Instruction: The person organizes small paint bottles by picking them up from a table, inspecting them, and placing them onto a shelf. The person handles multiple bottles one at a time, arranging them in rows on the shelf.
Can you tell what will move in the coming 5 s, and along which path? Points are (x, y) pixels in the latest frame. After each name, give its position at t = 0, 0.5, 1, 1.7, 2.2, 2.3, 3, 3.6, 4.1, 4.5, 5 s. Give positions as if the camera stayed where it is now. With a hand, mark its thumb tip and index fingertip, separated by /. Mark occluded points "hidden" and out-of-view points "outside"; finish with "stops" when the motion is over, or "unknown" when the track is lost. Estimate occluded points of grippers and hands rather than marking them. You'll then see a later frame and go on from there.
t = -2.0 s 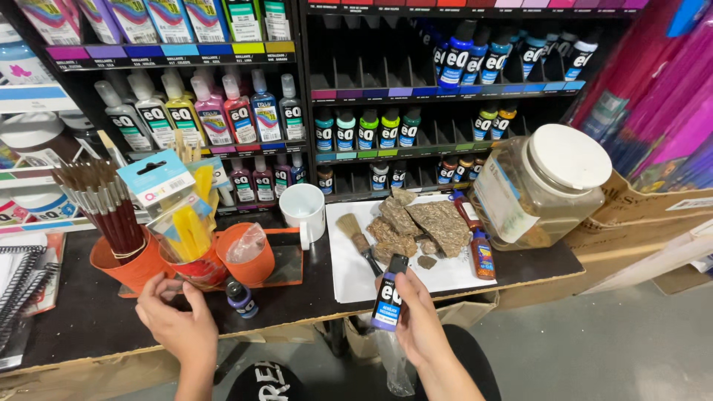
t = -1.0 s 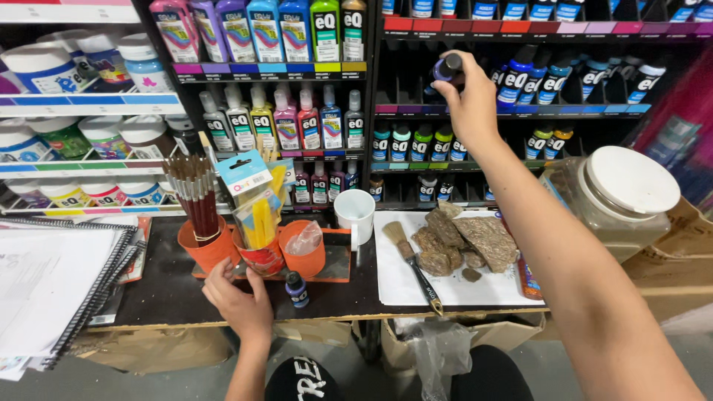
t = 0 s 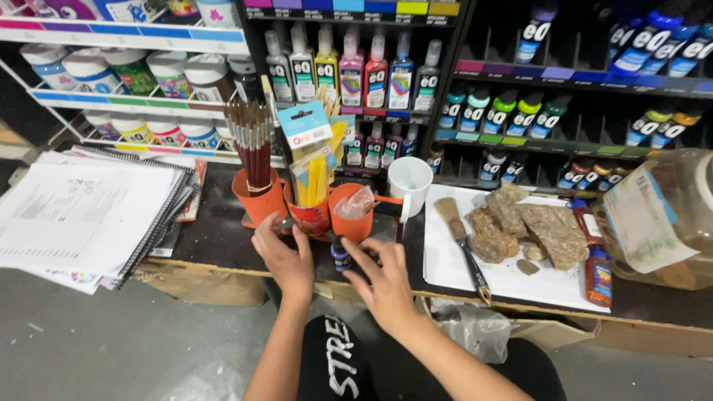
purple paint bottle: (341, 255) (370, 269) (578, 45) (535, 41) stops
dark green paint bottle: (547, 119) (547, 119) (547, 119) (547, 119) (547, 119) (547, 119) (553, 126) (378, 253) (363, 251) stops
lime yellow paint bottle: (522, 116) (522, 116) (522, 116) (522, 116) (522, 116) (522, 116) (522, 116) (522, 116) (522, 116) (517, 119) (452, 192)
right hand: (345, 271)/(346, 241) (357, 281)/(380, 262) (548, 55)/(614, 34) (528, 52)/(561, 7) (583, 119)/(577, 117) (580, 129)/(578, 118) (534, 132)/(562, 115) (370, 266)/(378, 237) (415, 209)/(434, 184) (511, 120)/(530, 107) (442, 204)/(458, 176)

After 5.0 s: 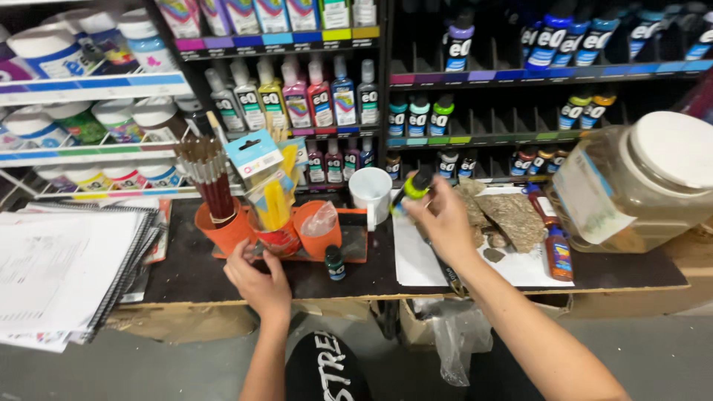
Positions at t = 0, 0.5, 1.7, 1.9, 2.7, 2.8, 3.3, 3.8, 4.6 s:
lime yellow paint bottle: (411, 192) (354, 258) stops
bright green paint bottle: (440, 117) (440, 117) (387, 220) (380, 232) stops
mint paint bottle: (418, 117) (418, 117) (418, 117) (418, 117) (421, 112) (421, 112) (401, 200) (387, 216) (387, 216)
right hand: (404, 205)/(416, 176) (353, 268)/(356, 244) (382, 227)/(390, 197) (375, 243)/(381, 216) (417, 114)/(436, 97) (418, 114)/(436, 99) (398, 210)/(406, 185) (408, 183)/(413, 156) (396, 129)/(410, 101)

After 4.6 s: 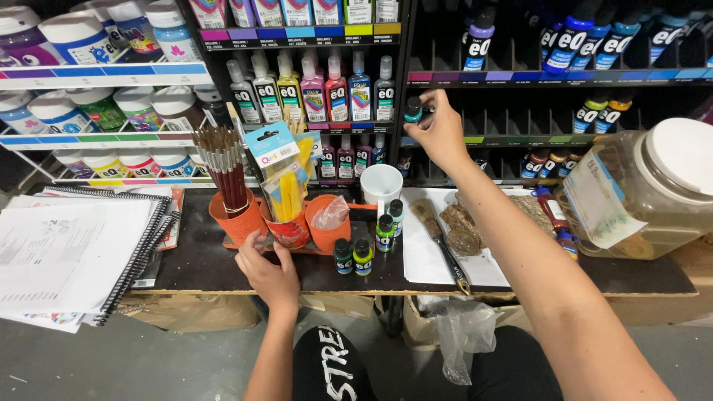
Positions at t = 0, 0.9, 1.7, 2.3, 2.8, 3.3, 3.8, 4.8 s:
teal paint bottle: (412, 114) (392, 249) stops
mint paint bottle: (430, 107) (430, 107) (433, 105) (417, 223) (408, 228) stops
olive green paint bottle: (588, 114) (588, 114) (588, 114) (588, 114) (588, 114) (594, 105) (595, 108) (423, 206)
right hand: (407, 127)/(422, 99) (390, 260)/(397, 234) (428, 107)/(447, 88) (411, 232)/(417, 213) (483, 171)/(510, 142) (587, 103)/(622, 90) (600, 104)/(614, 93) (420, 205)/(421, 190)

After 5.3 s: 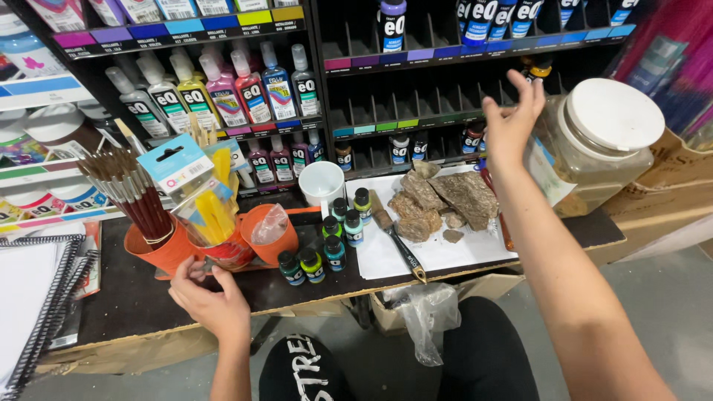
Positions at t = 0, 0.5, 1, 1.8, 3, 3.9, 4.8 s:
ochre paint bottle: (536, 74) (529, 76) (542, 86) (541, 85) (364, 248) stops
ochre paint bottle: hidden hidden (527, 76) (527, 76) (527, 76) (532, 89) (533, 88)
right hand: (490, 101)/(509, 73) (524, 75)/(529, 60) (539, 95)/(536, 73) (537, 83)/(547, 69) (493, 98)/(503, 68) (542, 85)/(540, 68) (549, 98)/(543, 93)

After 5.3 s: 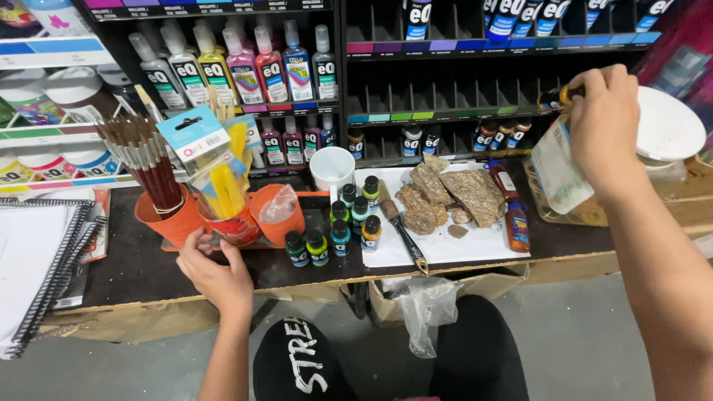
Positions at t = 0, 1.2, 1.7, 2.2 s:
ochre paint bottle: (557, 98) (347, 256) stops
large clear jar with white lid: (607, 162) (607, 162) (604, 161) (614, 186)
right hand: (585, 100)/(577, 84) (534, 165)/(583, 140) (587, 122)/(654, 88) (613, 161)/(664, 111)

